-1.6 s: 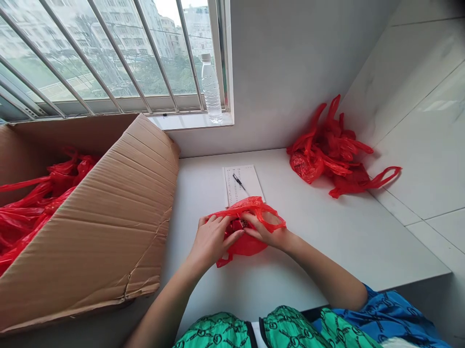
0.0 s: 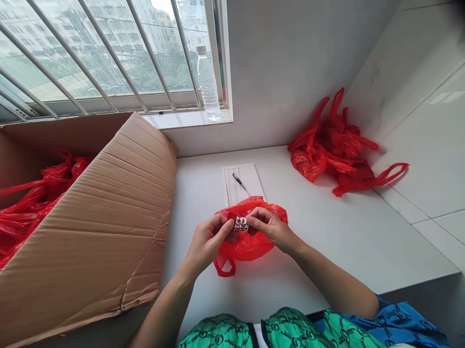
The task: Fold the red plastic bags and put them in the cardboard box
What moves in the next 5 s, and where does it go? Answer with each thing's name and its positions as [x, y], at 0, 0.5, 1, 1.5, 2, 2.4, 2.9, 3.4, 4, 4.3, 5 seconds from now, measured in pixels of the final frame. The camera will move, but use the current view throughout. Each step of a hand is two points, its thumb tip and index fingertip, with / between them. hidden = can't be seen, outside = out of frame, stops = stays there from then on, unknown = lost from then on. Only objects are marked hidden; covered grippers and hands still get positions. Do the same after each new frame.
red plastic bag: [248, 238] [248, 238] [248, 238] [242, 231] [246, 231] [246, 231] [243, 220] [247, 216] [241, 215] [241, 217] [238, 219]
small black-and-white patterned packet: [241, 224] [241, 227] [241, 228] [248, 244] hidden hidden hidden hidden hidden hidden hidden
left hand: [235, 221]/[233, 232] [233, 221]/[233, 230] [234, 224]/[231, 232] [222, 223]/[225, 218] [214, 255]/[221, 246] [220, 268]/[234, 248] [187, 217]/[187, 213] [241, 176]/[239, 178] [244, 184]/[245, 184] [246, 192]/[247, 188] [195, 202]/[192, 199]
right hand: [248, 219]/[247, 225] [247, 222]/[248, 228] [250, 219]/[251, 228] [250, 231]/[258, 239] [272, 246]/[266, 253] [299, 239]/[302, 222] [302, 182]/[302, 188] [242, 178]/[234, 157] [245, 187]/[239, 182] [249, 193]/[252, 187] [282, 235]/[287, 237]

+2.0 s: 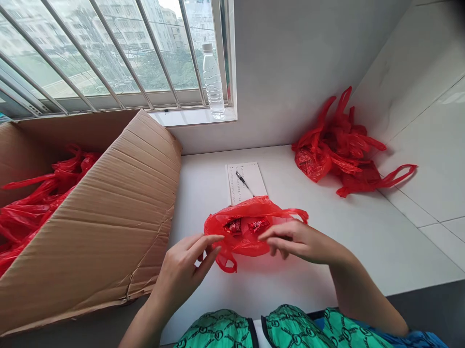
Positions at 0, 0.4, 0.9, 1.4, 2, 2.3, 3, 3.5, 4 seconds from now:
red plastic bag: [246, 227] [246, 227] [246, 217] [250, 213] [244, 212] [243, 214] [240, 216] [244, 218] [241, 224]
left hand: [216, 251]/[223, 242] [222, 263]/[236, 244] [191, 212]/[191, 208] [244, 173]/[242, 176] [247, 182]/[248, 182] [249, 190]/[250, 185] [199, 198]/[195, 195] [239, 221]/[236, 202] [238, 221]/[237, 206]
right hand: [274, 243]/[268, 250] [301, 238]/[304, 221] [306, 180]/[306, 186] [245, 176]/[237, 154] [249, 185]/[243, 180] [252, 190]/[255, 184] [284, 233]/[289, 235] [247, 234]/[244, 200] [237, 230]/[234, 213]

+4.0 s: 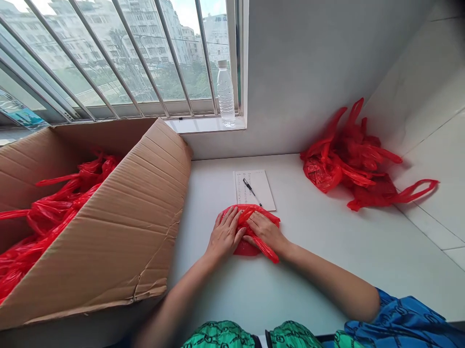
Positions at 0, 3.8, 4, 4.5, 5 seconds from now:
red plastic bag with black print: [375, 193] [347, 192] [297, 207] [258, 219] [258, 216]
left hand: [244, 228]/[244, 212] [236, 240]/[242, 233] [256, 230]/[254, 209] [240, 215]/[241, 218] [249, 218]/[248, 209]
right hand: [243, 237]/[240, 219] [361, 172]/[354, 181] [311, 183]/[303, 193] [280, 207]/[286, 218] [269, 210]/[265, 210]

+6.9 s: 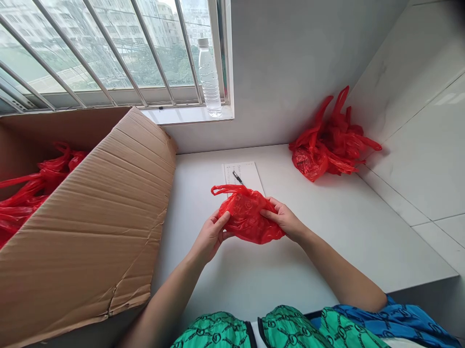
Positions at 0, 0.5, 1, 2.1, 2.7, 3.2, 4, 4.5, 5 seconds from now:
red plastic bag with black print: [249, 216] [250, 215] [240, 227] [238, 236] [238, 236] [238, 236] [243, 251] [115, 269] outside
left hand: [230, 213]/[236, 208] [226, 211]/[230, 208] [191, 210]/[198, 200] [239, 240]/[240, 217] [240, 240]/[240, 216] [240, 240]/[240, 217] [231, 255]/[236, 251] unknown
right hand: [261, 209]/[256, 203] [265, 206]/[260, 203] [254, 229]/[247, 211] [244, 244]/[238, 217] [244, 244]/[238, 218] [244, 243]/[239, 218] [262, 231]/[254, 212] [262, 231]/[254, 220] [260, 231]/[259, 226]

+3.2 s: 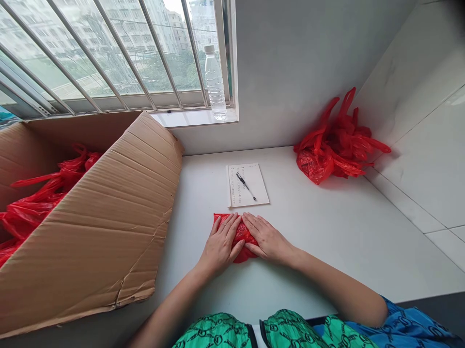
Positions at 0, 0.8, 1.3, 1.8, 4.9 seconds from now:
red plastic bag with black print: [240, 236] [244, 251] [124, 262] outside hidden
left hand: [242, 240]/[243, 217] [233, 254]/[238, 251] unknown
right hand: [246, 244]/[241, 219] [264, 232]/[256, 213] [264, 232]/[257, 221] [263, 232]/[262, 227] [332, 164]/[317, 170]

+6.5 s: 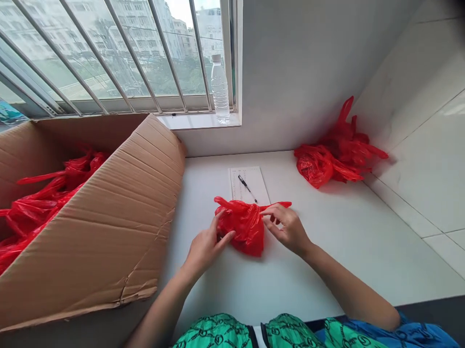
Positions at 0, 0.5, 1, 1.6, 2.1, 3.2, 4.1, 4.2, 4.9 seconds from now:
left hand: [233, 233]/[230, 217] [231, 228]/[230, 217] [239, 223]/[246, 217] [243, 229]/[244, 210] unknown
right hand: [266, 220]/[261, 216] [261, 235]/[254, 218] [245, 236]/[243, 211] stops

